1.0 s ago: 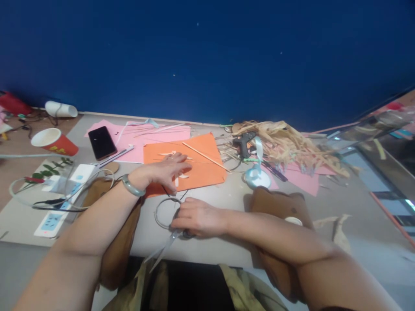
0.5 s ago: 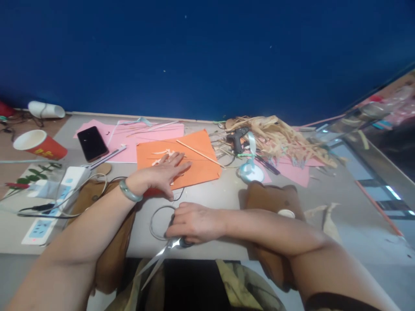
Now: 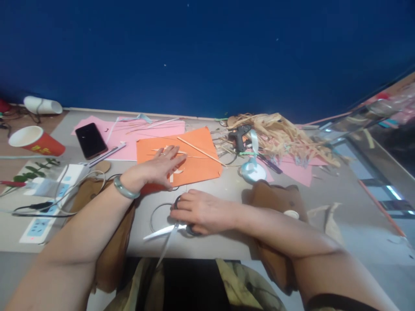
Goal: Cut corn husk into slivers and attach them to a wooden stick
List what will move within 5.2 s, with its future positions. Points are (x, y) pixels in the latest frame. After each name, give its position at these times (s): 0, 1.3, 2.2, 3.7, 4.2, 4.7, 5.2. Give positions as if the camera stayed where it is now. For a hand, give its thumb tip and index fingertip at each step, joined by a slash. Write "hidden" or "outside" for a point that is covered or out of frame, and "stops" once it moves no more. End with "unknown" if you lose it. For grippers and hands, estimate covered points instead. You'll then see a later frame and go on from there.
black-handled scissors: (177, 226) (182, 216) (181, 212) (183, 209) (192, 206) (188, 193) (187, 190)
left hand: (172, 187)/(186, 157) (167, 183)/(183, 157) (165, 180)/(180, 155) (164, 179)/(179, 154) (171, 174)/(179, 156) unknown
right hand: (191, 224)/(174, 219) (198, 211)/(179, 203) (196, 212)/(178, 204) (201, 209)/(183, 201) (203, 209)/(195, 207) (195, 199)/(186, 192) (192, 195)/(183, 187)

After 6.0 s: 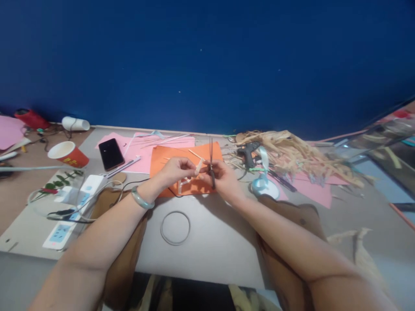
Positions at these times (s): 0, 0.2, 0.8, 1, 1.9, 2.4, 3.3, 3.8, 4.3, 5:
black-handled scissors: (211, 165) (221, 165) (231, 163) (230, 163) (205, 195) (228, 164) (231, 164) (231, 163) (233, 165) (215, 171)
pale corn husk strip: (198, 168) (203, 170) (206, 172) (205, 174) (199, 181) (203, 182) (203, 177) (202, 180) (201, 180) (177, 145)
left hand: (199, 173)/(194, 171) (203, 176)/(198, 177) (204, 178)/(200, 175) (203, 178)/(199, 179) (205, 175)/(195, 181) (207, 180)/(202, 187) (207, 180)/(199, 181) (207, 178)/(199, 184) (207, 180)/(199, 179) (182, 153)/(177, 152)
right hand: (200, 177)/(204, 164) (202, 175)/(207, 164) (208, 172)/(212, 163) (208, 174)/(212, 162) (207, 188)/(199, 185) (206, 176)/(210, 165) (206, 176)/(210, 165) (207, 176)/(210, 165) (205, 177)/(209, 167) (207, 180)/(207, 172)

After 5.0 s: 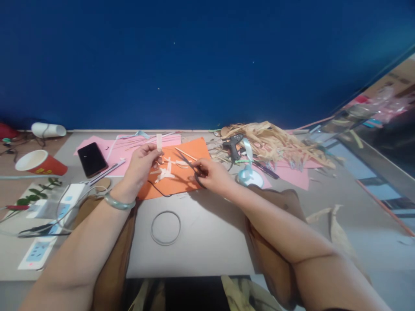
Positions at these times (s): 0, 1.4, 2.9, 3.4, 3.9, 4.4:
black-handled scissors: (193, 168) (210, 200) stops
wooden stick: (193, 159) (195, 160) (200, 146) (199, 147) (183, 160) (188, 164)
pale corn husk strip: (160, 144) (170, 153) (190, 162) stops
left hand: (166, 151)/(161, 151) (173, 156)/(166, 155) (191, 170)/(185, 170) stops
right hand: (193, 176)/(193, 168) (207, 174)/(206, 173) (188, 162)/(192, 166) (189, 162)/(194, 168) (185, 168)/(183, 174) (188, 161)/(195, 177)

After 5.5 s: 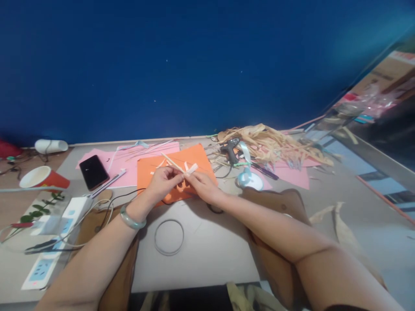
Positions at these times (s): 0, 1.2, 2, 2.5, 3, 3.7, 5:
wooden stick: (184, 172) (185, 174) (188, 169) (196, 164) (183, 173) (198, 162) (187, 172)
pale corn husk strip: (190, 171) (187, 172) (184, 182) (187, 172) (187, 174) (183, 171) (184, 175)
right hand: (185, 173)/(188, 185) (186, 171)/(194, 188) (186, 186)/(190, 188) (188, 172)/(194, 177) (184, 175)/(192, 189) (196, 162)/(205, 176) (188, 168)/(200, 184)

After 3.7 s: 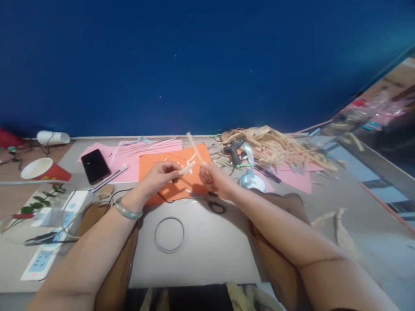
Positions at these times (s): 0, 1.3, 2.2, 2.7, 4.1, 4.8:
wooden stick: (201, 161) (190, 170) (197, 165) (198, 165) (187, 171) (189, 173)
right hand: (200, 161)/(208, 176) (192, 166)/(202, 183) (186, 178)/(192, 181) (186, 179)/(194, 182) (186, 173)/(189, 182) (189, 170)/(199, 188)

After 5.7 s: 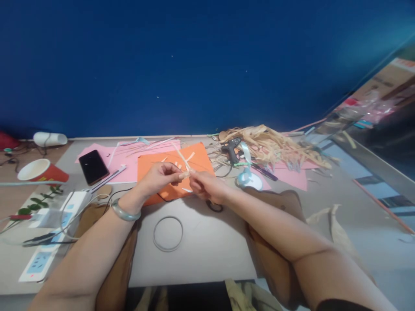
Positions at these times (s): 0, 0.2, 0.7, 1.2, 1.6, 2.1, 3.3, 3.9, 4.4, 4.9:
black-handled scissors: (210, 204) (210, 204) (210, 204) (210, 204) (210, 204) (210, 204) (210, 204) (201, 197) stops
wooden stick: (192, 171) (206, 157) (196, 165) (193, 168) (185, 171) (184, 172) (207, 158) (207, 170) stops
pale corn husk strip: (185, 175) (184, 173) (182, 171) (177, 167) (189, 172) (188, 175) (172, 157) (165, 157) (165, 155) (154, 150)
left hand: (186, 175)/(181, 177) (183, 176)/(179, 177) (186, 176)/(183, 176) (180, 170)/(177, 170) (187, 175)/(185, 176) (187, 178)/(186, 179) (173, 162)/(171, 163) (168, 160)/(165, 161) (168, 158)/(164, 159) (159, 153)/(157, 155)
right hand: (190, 167)/(200, 185) (198, 158)/(204, 172) (185, 177)/(190, 179) (191, 167)/(192, 178) (184, 174)/(186, 182) (187, 172)/(196, 187) (211, 163)/(210, 163) (217, 202)/(214, 200) (218, 202)/(216, 202) (219, 199)/(217, 194)

